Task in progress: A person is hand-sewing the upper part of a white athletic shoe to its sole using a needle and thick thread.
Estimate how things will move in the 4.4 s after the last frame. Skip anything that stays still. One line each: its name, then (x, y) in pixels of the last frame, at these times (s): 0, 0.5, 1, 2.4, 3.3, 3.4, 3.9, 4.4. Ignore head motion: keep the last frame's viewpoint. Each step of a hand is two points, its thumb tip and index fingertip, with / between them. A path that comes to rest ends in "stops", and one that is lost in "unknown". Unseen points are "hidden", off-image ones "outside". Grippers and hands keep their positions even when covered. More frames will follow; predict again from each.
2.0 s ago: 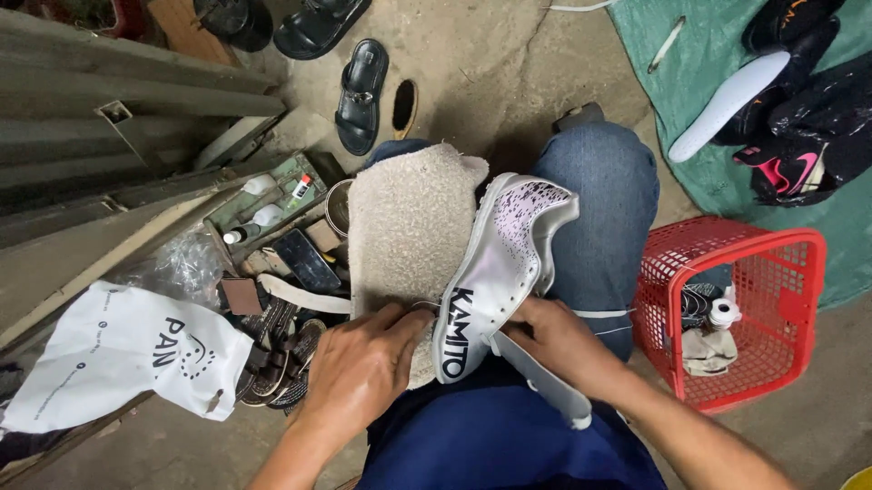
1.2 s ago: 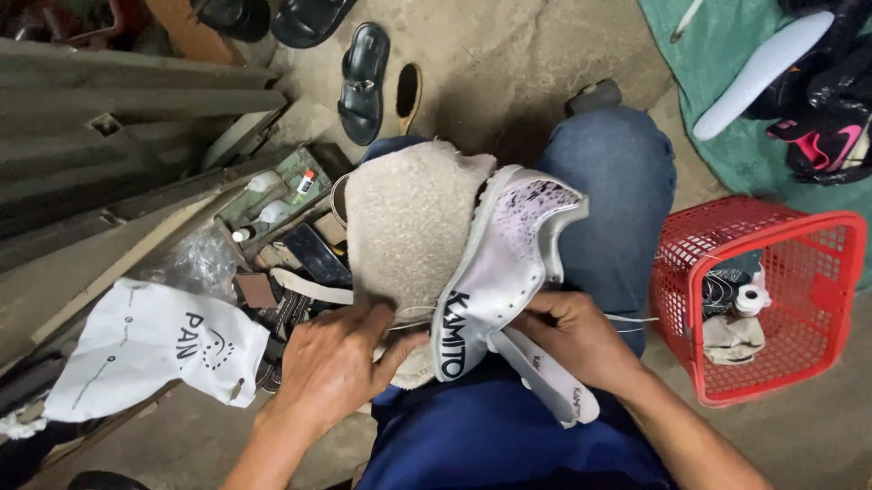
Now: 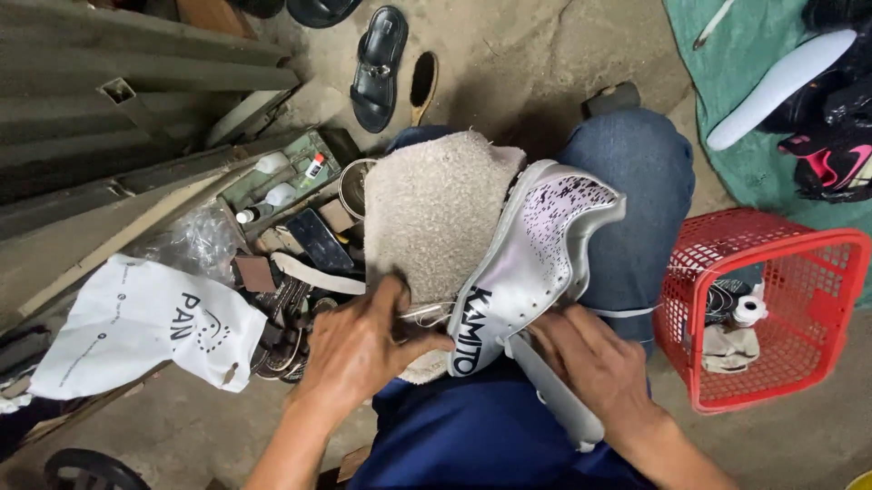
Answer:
sewing awl needle: (406, 317) (384, 333) (384, 332) (361, 357) (433, 364) (434, 366) (334, 401) (370, 372)
left hand: (451, 342)/(404, 299) (429, 371)/(397, 339) (404, 348)/(401, 335) (359, 368)/(367, 360) (437, 337)/(428, 316) (434, 330)/(427, 299) (328, 413)/(334, 406) (372, 348)/(378, 316)
right hand: (541, 328)/(534, 323) (593, 315)/(607, 290) (462, 347)/(451, 309) (540, 334)/(529, 310) (617, 300)/(607, 278) (572, 313)/(564, 291) (541, 317)/(543, 322) (658, 343)/(650, 372)

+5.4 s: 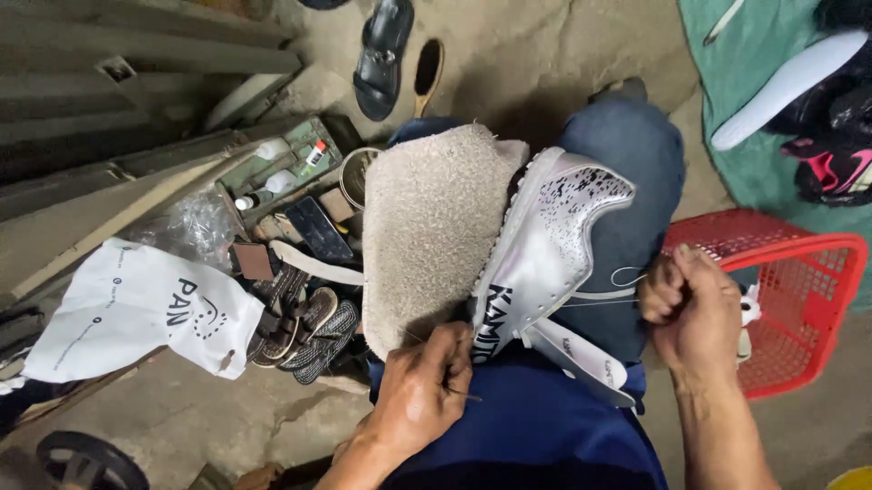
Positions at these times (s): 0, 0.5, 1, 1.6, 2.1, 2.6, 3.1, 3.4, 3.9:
sewing awl needle: (467, 396) (401, 322) (408, 338) (458, 343) (459, 342) (458, 339) (455, 309) (458, 306) (459, 301)
thick white thread: (599, 301) (435, 307) stops
left hand: (460, 355)/(464, 343) (403, 345)/(409, 320) (399, 381)/(412, 339) (433, 384)/(448, 349) (433, 383)/(450, 347) (433, 380)/(454, 343) (408, 354)/(445, 319) (421, 343)/(459, 309) (421, 350)/(463, 307)
right hand: (673, 253)/(677, 286) (543, 336)/(551, 310) (502, 339)/(489, 319) (505, 332)/(494, 313) (506, 330)/(494, 314) (505, 329)/(493, 315) (489, 327)/(479, 313) (491, 325)/(477, 309) (497, 323)/(479, 305)

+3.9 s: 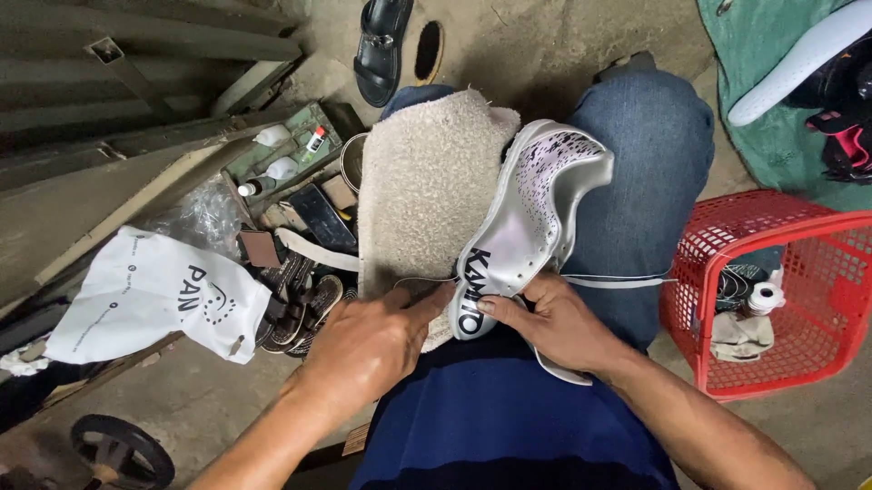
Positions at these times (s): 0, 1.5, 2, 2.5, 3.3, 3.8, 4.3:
white KAMITO athletic shoe: (518, 229) (498, 264) (509, 264) (506, 254) (516, 246) stops
sewing awl needle: (447, 284) (418, 297) (428, 291) (429, 284) (333, 290) (398, 300) (399, 293)
thick white thread: (420, 279) (567, 345) (530, 299) (616, 306) (401, 284) (417, 288) (411, 286)
left hand: (408, 334)/(451, 291) (388, 318)/(420, 306) (404, 315)/(428, 298) (375, 308)/(427, 297) (379, 317)/(299, 317) (440, 335)/(392, 301) (442, 332)/(386, 301)
right hand: (483, 305)/(467, 289) (613, 361)/(599, 357) (525, 299)/(509, 285) (474, 300)/(454, 292) (508, 292)/(490, 284) (578, 298)/(579, 292) (581, 361)/(575, 378)

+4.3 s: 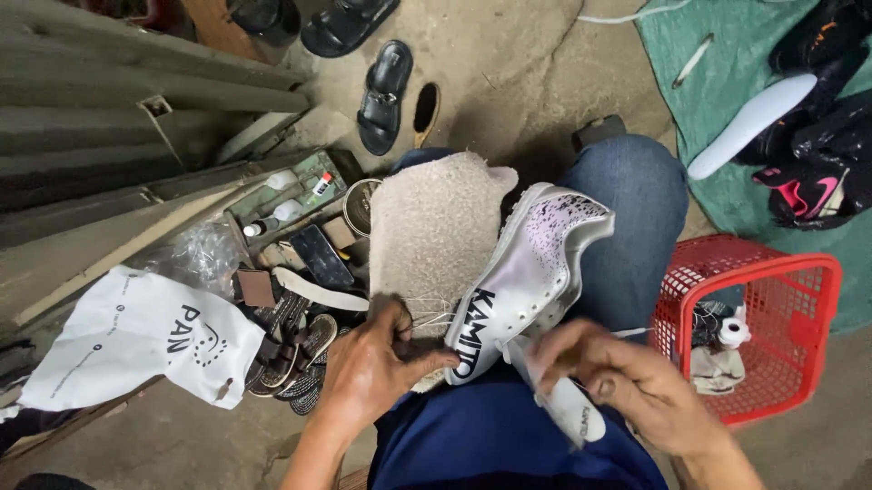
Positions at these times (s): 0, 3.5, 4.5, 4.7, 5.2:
white KAMITO athletic shoe: (520, 279) (502, 273) (527, 276) stops
sewing awl needle: (414, 327) hidden (419, 365) (431, 358) (431, 349)
thick white thread: (433, 318) hidden (433, 313) (440, 313) (561, 307)
left hand: (455, 363)/(401, 334) (406, 360)/(395, 342) (422, 342)/(413, 302) (427, 333)/(427, 295) (432, 334)/(433, 336)
right hand: (595, 382)/(587, 400) (576, 318)/(563, 314) (527, 335)/(518, 327) (540, 331)/(560, 344) (587, 311)/(609, 338)

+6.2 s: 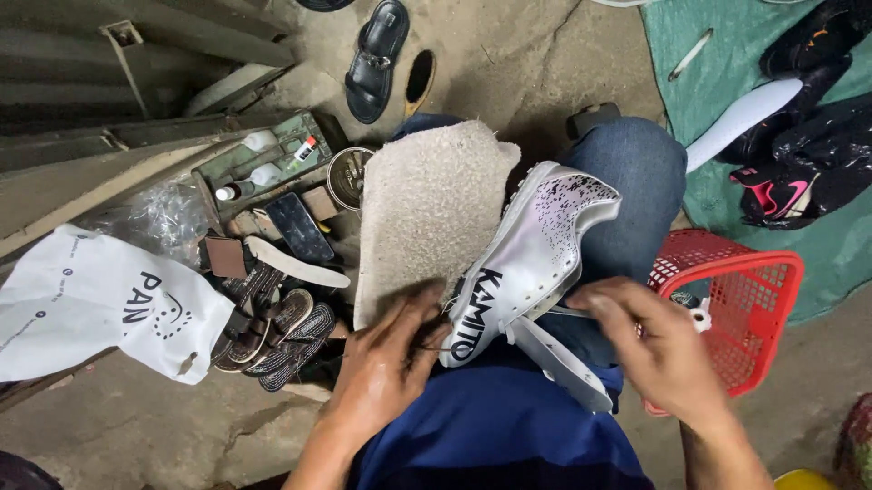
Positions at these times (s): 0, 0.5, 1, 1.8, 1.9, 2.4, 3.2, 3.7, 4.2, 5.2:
sewing awl needle: (433, 348) (434, 377) (418, 353) (437, 344) (446, 345) (456, 347) (456, 346) (451, 333) (451, 312) (445, 299)
thick white thread: (561, 308) (556, 303) (573, 275) (423, 305) (423, 305) (423, 305) (423, 305) (423, 305) (423, 305) (633, 322)
left hand: (442, 334)/(442, 293) (441, 340)/(447, 325) (436, 328)/(443, 317) (412, 390)/(427, 354) (417, 390)/(433, 354) (424, 392)/(440, 355) (421, 391)/(441, 353) (414, 384)/(439, 342) (407, 354)/(447, 318) (415, 327)/(444, 305)
right hand: (603, 307)/(576, 307) (560, 298)/(595, 313) (586, 263)/(618, 286) (495, 343)/(491, 334) (491, 339)/(488, 334) (493, 335)/(488, 327) (494, 333)/(489, 328) (493, 334)/(484, 327) (492, 327)/(477, 329) (534, 332)/(513, 314)

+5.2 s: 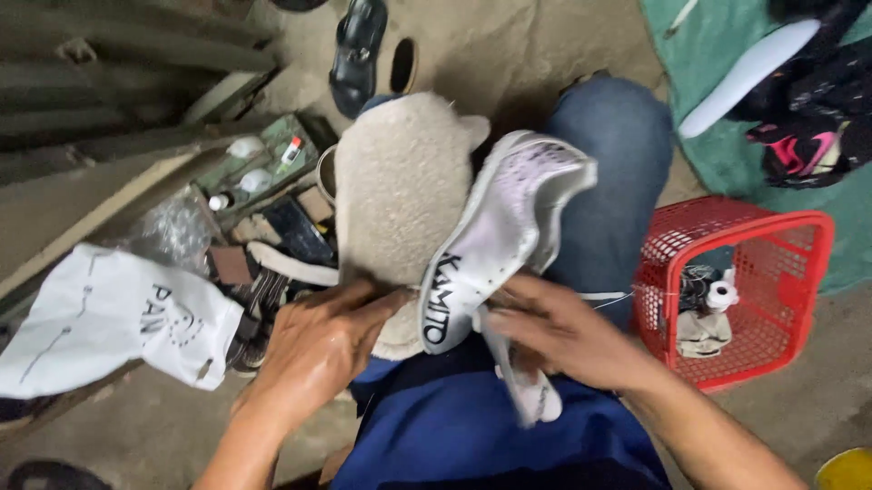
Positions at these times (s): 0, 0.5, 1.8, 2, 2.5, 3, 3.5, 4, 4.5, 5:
white KAMITO athletic shoe: (496, 238) (490, 250) (493, 238) (491, 242) (495, 265) (494, 253) (497, 247) (501, 251) (505, 254) (505, 258)
sewing awl needle: (413, 290) (412, 291) hidden hidden hidden hidden (255, 335) (260, 348) (265, 363) (271, 379)
thick white thread: (610, 299) (547, 290) (412, 278) (414, 277) (418, 286) (415, 283) (366, 305) (390, 285) (410, 287) (326, 360)
left hand: (383, 320)/(412, 295) (377, 314)/(409, 298) (367, 319)/(409, 297) (381, 324)/(399, 316) (374, 342)/(410, 323) (363, 328)/(401, 308) (314, 347)/(264, 306) (307, 313)/(312, 327) (401, 364)/(398, 357) (278, 374)/(242, 421)
right hand: (505, 318)/(485, 300) (571, 306)/(567, 288) (502, 275)/(502, 275) (479, 279)/(467, 277) (474, 297)/(464, 295) (484, 296)/(463, 285) (486, 296)/(476, 275) (505, 282)/(528, 285) (509, 286)/(508, 269) (501, 304)/(525, 295)

